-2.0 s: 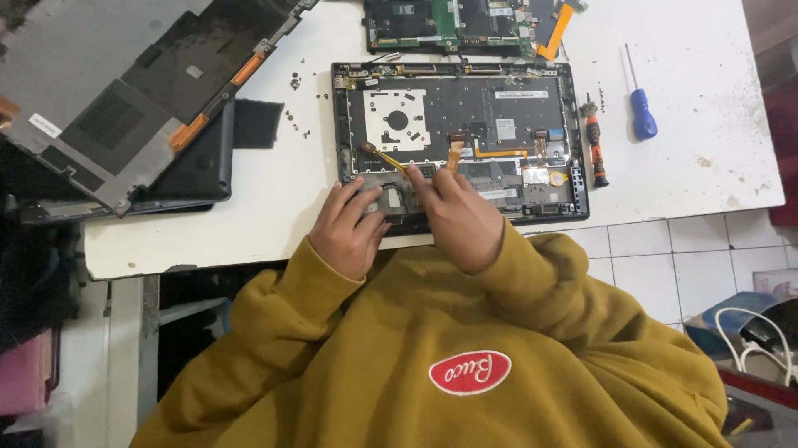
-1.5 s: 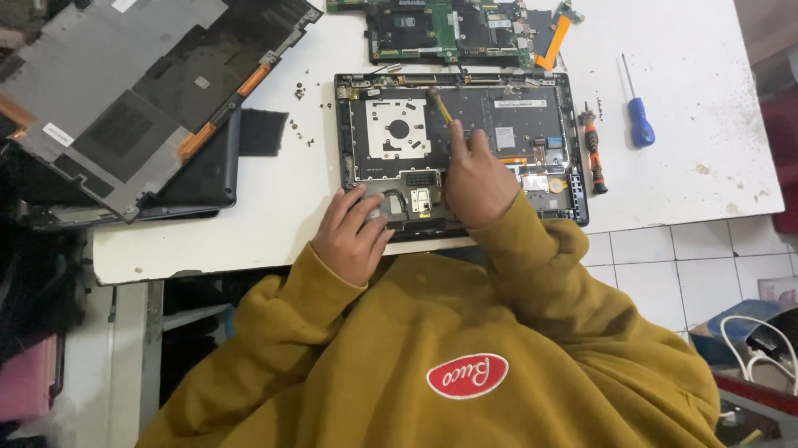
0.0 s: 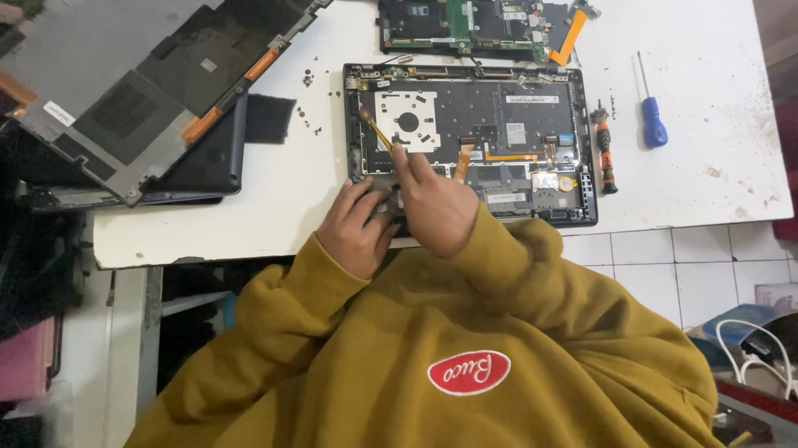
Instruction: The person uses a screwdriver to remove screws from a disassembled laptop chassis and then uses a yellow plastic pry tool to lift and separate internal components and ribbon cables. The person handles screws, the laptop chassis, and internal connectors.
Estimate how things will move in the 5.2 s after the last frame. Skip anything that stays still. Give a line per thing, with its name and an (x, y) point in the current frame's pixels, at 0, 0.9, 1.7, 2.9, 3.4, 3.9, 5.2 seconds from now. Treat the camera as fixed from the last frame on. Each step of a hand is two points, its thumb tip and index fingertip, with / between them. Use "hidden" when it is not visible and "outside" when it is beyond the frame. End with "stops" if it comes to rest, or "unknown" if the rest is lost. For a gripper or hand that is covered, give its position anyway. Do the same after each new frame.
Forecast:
yellow-handled brush: (383, 137) (370, 118) (371, 146) (370, 96) (383, 118) (397, 130) (432, 101)
left hand: (400, 223)/(389, 215) (401, 221)/(392, 210) (403, 220)/(393, 211) (400, 223)/(391, 214) (401, 223)/(391, 213) (401, 223)/(389, 215) (367, 89)/(370, 84)
right hand: (420, 187)/(395, 147) (397, 176)/(377, 131) (403, 203)/(384, 158) (400, 148)/(383, 107) (410, 171)/(393, 130) (429, 178)/(411, 143) (462, 165)/(445, 112)

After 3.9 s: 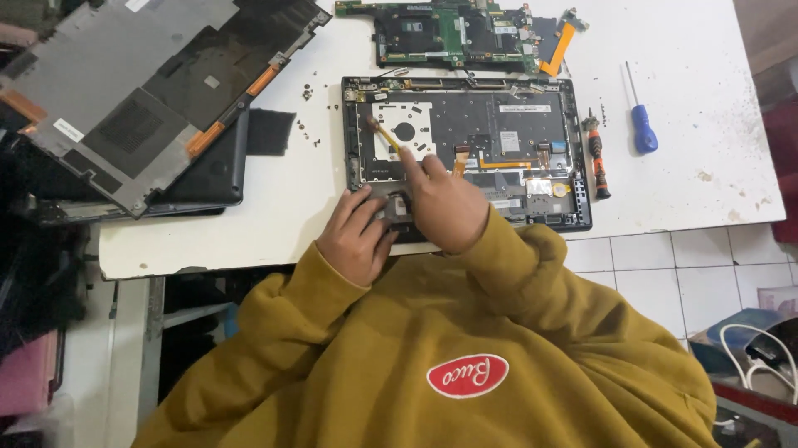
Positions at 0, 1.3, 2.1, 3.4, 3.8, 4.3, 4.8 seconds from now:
yellow-handled brush: (391, 141) (426, 112) (395, 113) (436, 111) (408, 98) (418, 96) (402, 110)
thin antenna wires with white tags: (394, 72) (394, 72) (394, 72) hidden (378, 59) stops
left hand: (398, 230)/(386, 223) (363, 102)/(366, 97) (356, 86)/(353, 84) (371, 103)/(407, 90) (375, 89)/(381, 59) stops
right hand: (424, 186)/(405, 153) (457, 173)/(438, 123) (425, 163)/(401, 125) (458, 167)/(449, 114) (436, 152)/(418, 105) (444, 153)/(426, 105) (437, 161)/(411, 117)

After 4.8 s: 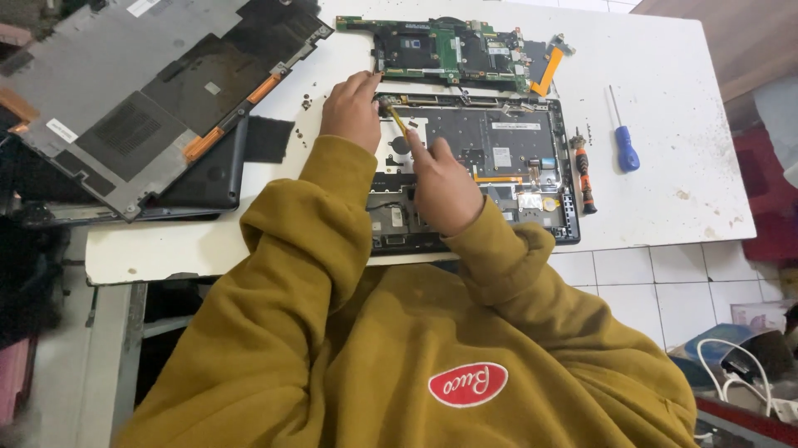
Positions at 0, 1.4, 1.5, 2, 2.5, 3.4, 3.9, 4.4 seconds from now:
yellow-handled brush: (400, 124) (425, 106) (427, 103) (426, 109) (415, 114) (404, 119) (408, 146) (414, 157)
thin antenna wires with white tags: (378, 75) (397, 82) (400, 85) (397, 82) (389, 77) (387, 66) (384, 68) (392, 84)
left hand: (373, 103)/(377, 75) (393, 102)/(395, 101) (393, 106)/(395, 102) (382, 106)/(397, 94) (372, 96)/(387, 86) (375, 95)/(382, 83) (371, 97)/(381, 87) (375, 96)/(378, 81)
right hand: (433, 175)/(410, 131) (440, 149)/(436, 113) (441, 147)/(440, 113) (449, 155)/(440, 120) (449, 167)/(428, 125) (437, 168)/(416, 128) (435, 198)/(417, 159) (445, 203)/(425, 164)

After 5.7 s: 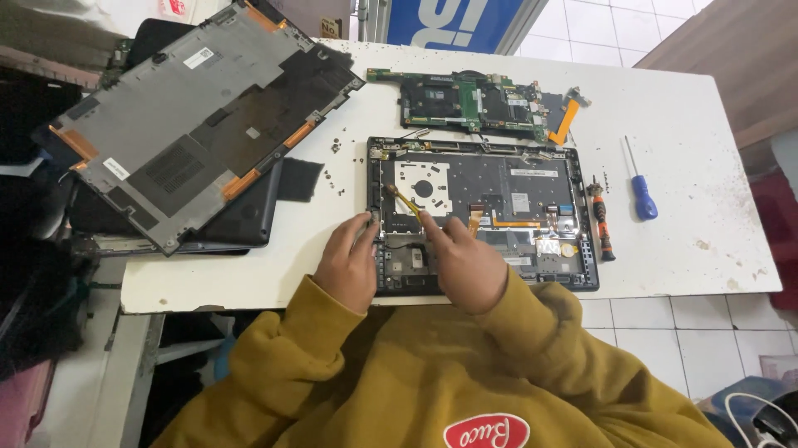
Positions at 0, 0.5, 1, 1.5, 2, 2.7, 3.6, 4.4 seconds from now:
yellow-handled brush: (413, 209) (438, 221) (436, 232) (437, 241) (462, 223) (449, 243) (447, 248) (429, 246)
left hand: (373, 246)/(380, 225) (374, 245)/(380, 227) (376, 247)/(380, 227) (371, 245)/(378, 228) (373, 249)/(392, 237) (370, 249)/(385, 240) (381, 260)/(388, 259) (376, 256)/(379, 264)
right hand: (448, 249)/(425, 215) (469, 263)/(450, 233) (464, 279)/(448, 242) (455, 288)/(440, 251) (474, 272)/(464, 237) (469, 290)/(458, 254) (481, 290)/(463, 258) (475, 265)/(448, 251)

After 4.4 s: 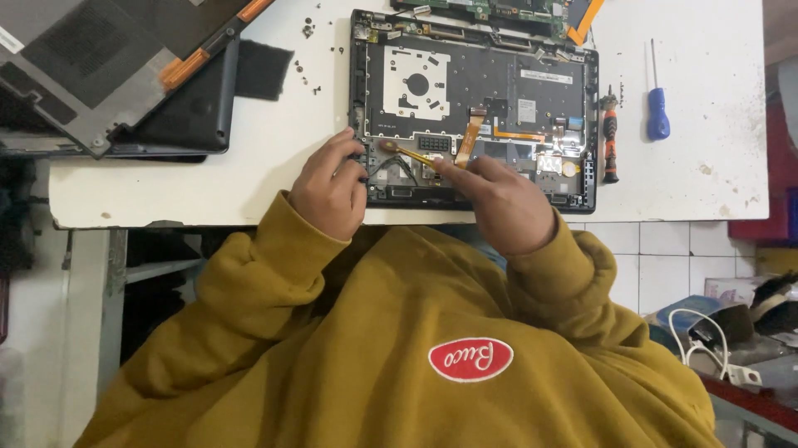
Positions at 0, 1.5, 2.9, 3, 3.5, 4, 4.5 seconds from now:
yellow-handled brush: (420, 158) (443, 162) (459, 178) (463, 178) (442, 193) (447, 190) (463, 182)
right hand: (471, 181)/(442, 165) (480, 201)/(462, 173) (481, 229)/(471, 189) (481, 230)/(472, 190) (474, 242)/(456, 207) (476, 240)/(462, 204) (488, 231)/(477, 192)

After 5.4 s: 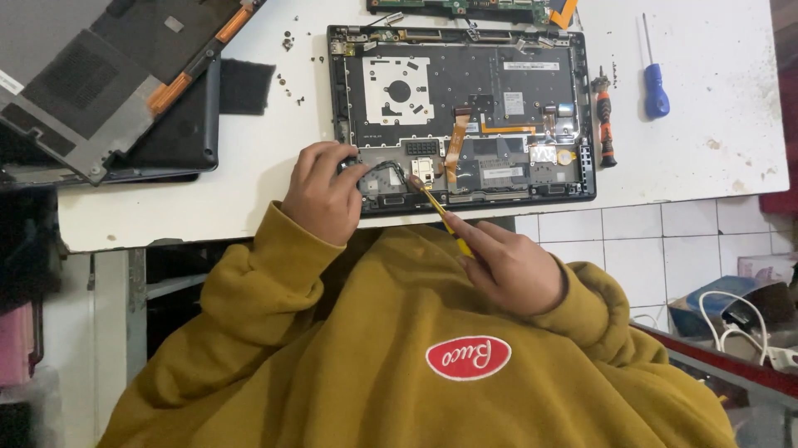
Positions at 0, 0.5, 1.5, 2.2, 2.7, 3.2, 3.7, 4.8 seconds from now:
yellow-handled brush: (438, 207) (454, 179) (402, 191) (386, 186) (406, 182) (408, 181) (389, 198) (385, 213)
black speaker cable: (387, 164) (386, 164) (403, 149) stops
left hand: (351, 177)/(365, 168) (357, 174)/(360, 168) (407, 139)/(397, 138) (404, 127)/(400, 127) (408, 125)/(402, 124) (407, 127)/(401, 123) (407, 121)/(400, 123) (403, 127)/(395, 126)
right hand: (464, 259)/(449, 217) (478, 229)/(465, 190) (440, 237)/(419, 203) (409, 241)/(395, 195) (429, 238)/(413, 192) (430, 236)/(414, 194) (418, 256)/(399, 213) (429, 256)/(400, 219)

